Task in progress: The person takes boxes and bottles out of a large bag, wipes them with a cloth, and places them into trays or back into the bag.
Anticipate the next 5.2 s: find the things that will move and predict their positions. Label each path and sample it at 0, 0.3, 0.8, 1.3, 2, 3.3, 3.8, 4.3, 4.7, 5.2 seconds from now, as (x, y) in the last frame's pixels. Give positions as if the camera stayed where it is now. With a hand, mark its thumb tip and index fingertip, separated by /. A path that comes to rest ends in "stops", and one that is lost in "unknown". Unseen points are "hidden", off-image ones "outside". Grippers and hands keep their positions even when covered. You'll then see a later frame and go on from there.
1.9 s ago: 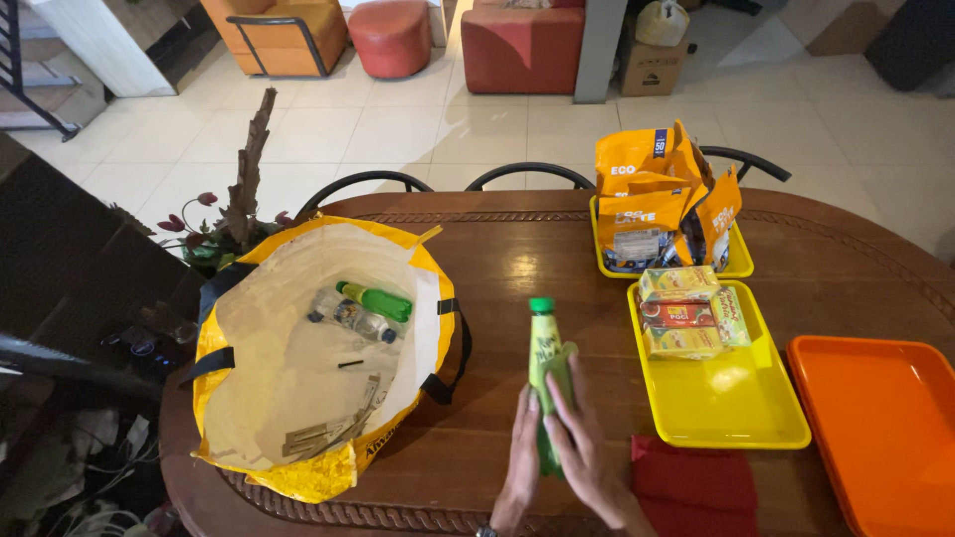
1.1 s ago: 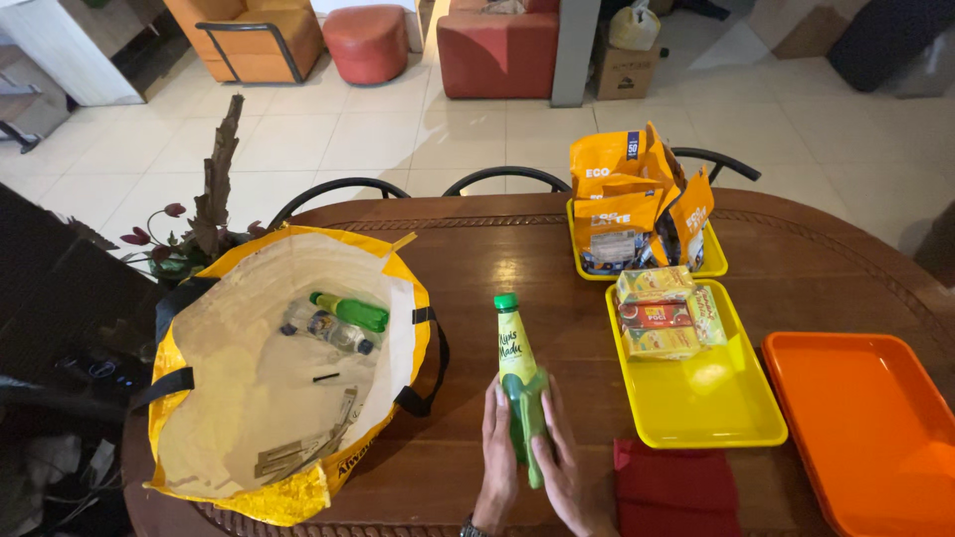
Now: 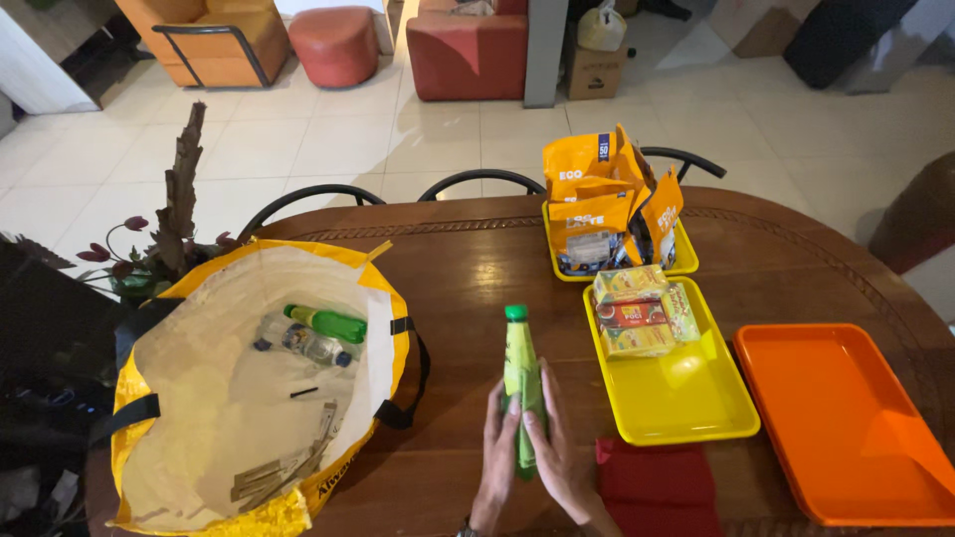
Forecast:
green bottle with green cap: (522, 391) (520, 388) (531, 383) (511, 390) (513, 392) (513, 408) (494, 395) (480, 392) (495, 399) (507, 404)
light green cloth: (530, 400) (529, 396) (543, 426) (517, 409) (522, 428) (520, 423) (518, 451) (526, 435) (544, 455) (522, 462)
left hand: (507, 403)/(503, 377) (512, 399)/(508, 379) (515, 392)/(517, 364) (505, 404)/(502, 372) (508, 404)/(504, 376) (497, 407)/(499, 377) (478, 396)/(475, 371) (476, 393)/(454, 370) (503, 399)/(473, 373) (521, 405)/(488, 375)
right hand: (529, 413)/(548, 367) (529, 399)/(545, 356) (556, 397)/(541, 379) (518, 425)/(537, 382) (529, 423)/(538, 389) (522, 411)/(530, 373) (523, 416)/(507, 403) (520, 442)/(532, 408) (505, 474)/(521, 435) (521, 434)/(520, 403)

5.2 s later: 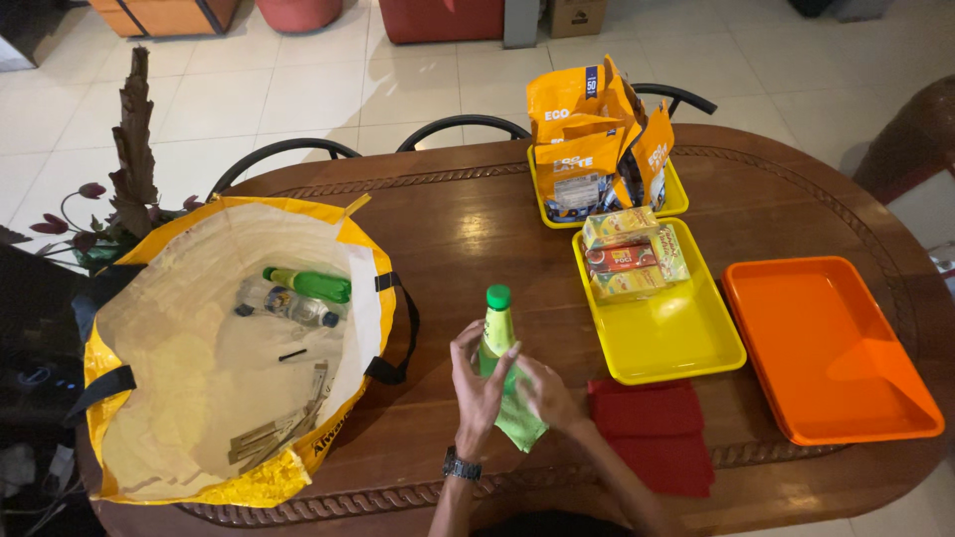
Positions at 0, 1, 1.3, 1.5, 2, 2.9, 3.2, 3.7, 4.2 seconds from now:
green bottle with green cap: (498, 352) (697, 305) (724, 286) (725, 278) (708, 277) (702, 282) (702, 284) stops
left hand: (513, 352)/(478, 325) (658, 362)/(655, 321) (680, 361)/(674, 320) (685, 350)/(673, 312) (685, 346)/(666, 304) (688, 343)/(667, 301) (688, 344)/(665, 302) (658, 342)/(657, 316) (516, 314)/(520, 292)
right hand: (514, 380)/(512, 351) (681, 320)/(701, 303) (705, 305)/(721, 289) (706, 296)/(722, 283) (690, 299)/(712, 276) (687, 313)/(697, 281) (680, 312)/(692, 286) (655, 339)/(672, 318) (533, 343)/(525, 324)

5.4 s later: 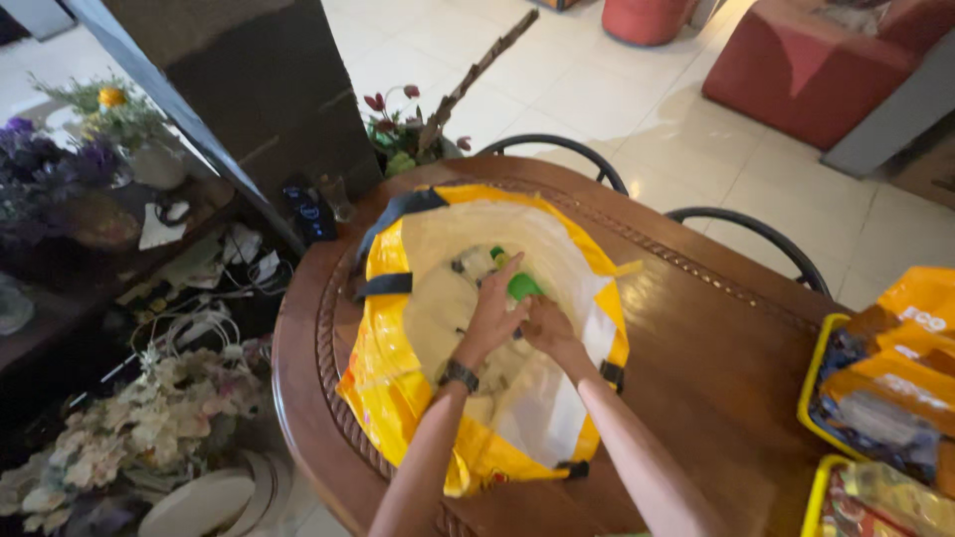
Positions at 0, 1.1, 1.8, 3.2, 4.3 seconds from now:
green bottle with green cap: (516, 279) (526, 324) (683, 505) outside outside
left hand: (525, 304)/(520, 257) (514, 298)/(487, 271) outside/(707, 479) outside/(691, 512) outside
right hand: (520, 323)/(526, 297) (574, 360)/(557, 349) outside/(666, 523) outside outside

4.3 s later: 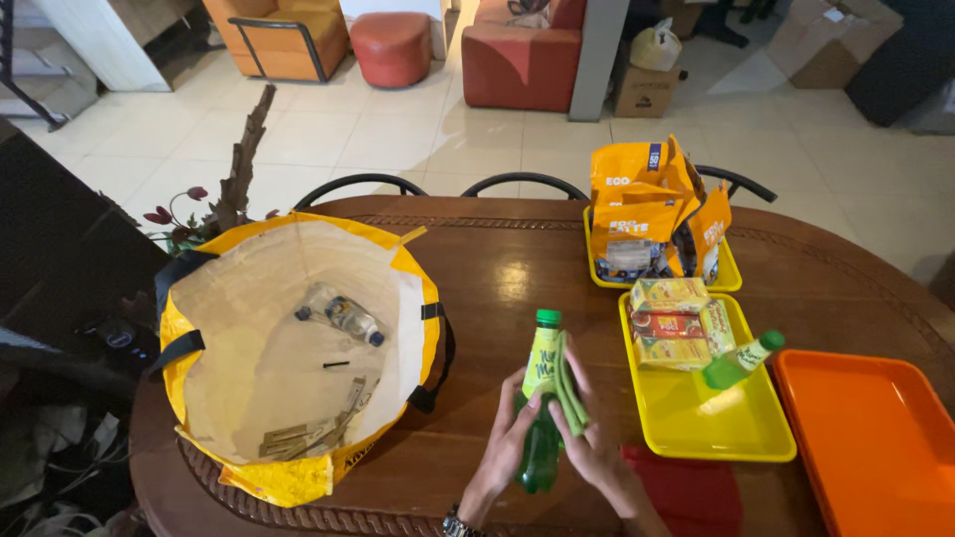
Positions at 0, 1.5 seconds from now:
light green cloth: (570, 392) (563, 432)
right hand: (550, 401)/(571, 349) (554, 450)/(554, 395)

